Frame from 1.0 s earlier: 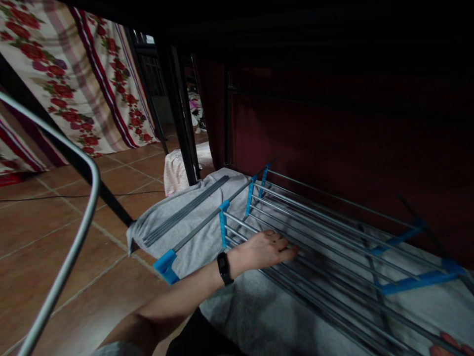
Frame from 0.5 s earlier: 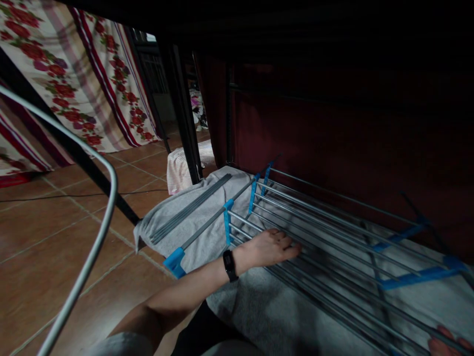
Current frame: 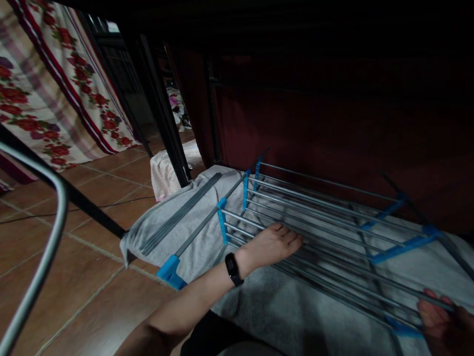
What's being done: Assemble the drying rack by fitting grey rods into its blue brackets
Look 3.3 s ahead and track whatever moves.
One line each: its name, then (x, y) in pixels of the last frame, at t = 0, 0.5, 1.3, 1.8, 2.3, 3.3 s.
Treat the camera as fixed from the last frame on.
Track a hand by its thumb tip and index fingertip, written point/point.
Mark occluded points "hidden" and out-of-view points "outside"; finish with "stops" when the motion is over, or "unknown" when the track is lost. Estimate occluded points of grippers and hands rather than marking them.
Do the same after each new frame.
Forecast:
drying rack with grey rods and blue brackets: (315, 240) (313, 225) (319, 225) (317, 221) stops
left hand: (293, 245)/(303, 238) (317, 257)/(336, 252) (305, 242)/(333, 249) (306, 241)/(333, 249) (305, 242)/(334, 249) (300, 243)/(329, 249)
right hand: (450, 313)/(449, 301) (445, 303)/(442, 300) (472, 304)/(460, 301) outside (473, 318)/outside (467, 315)/(473, 306)

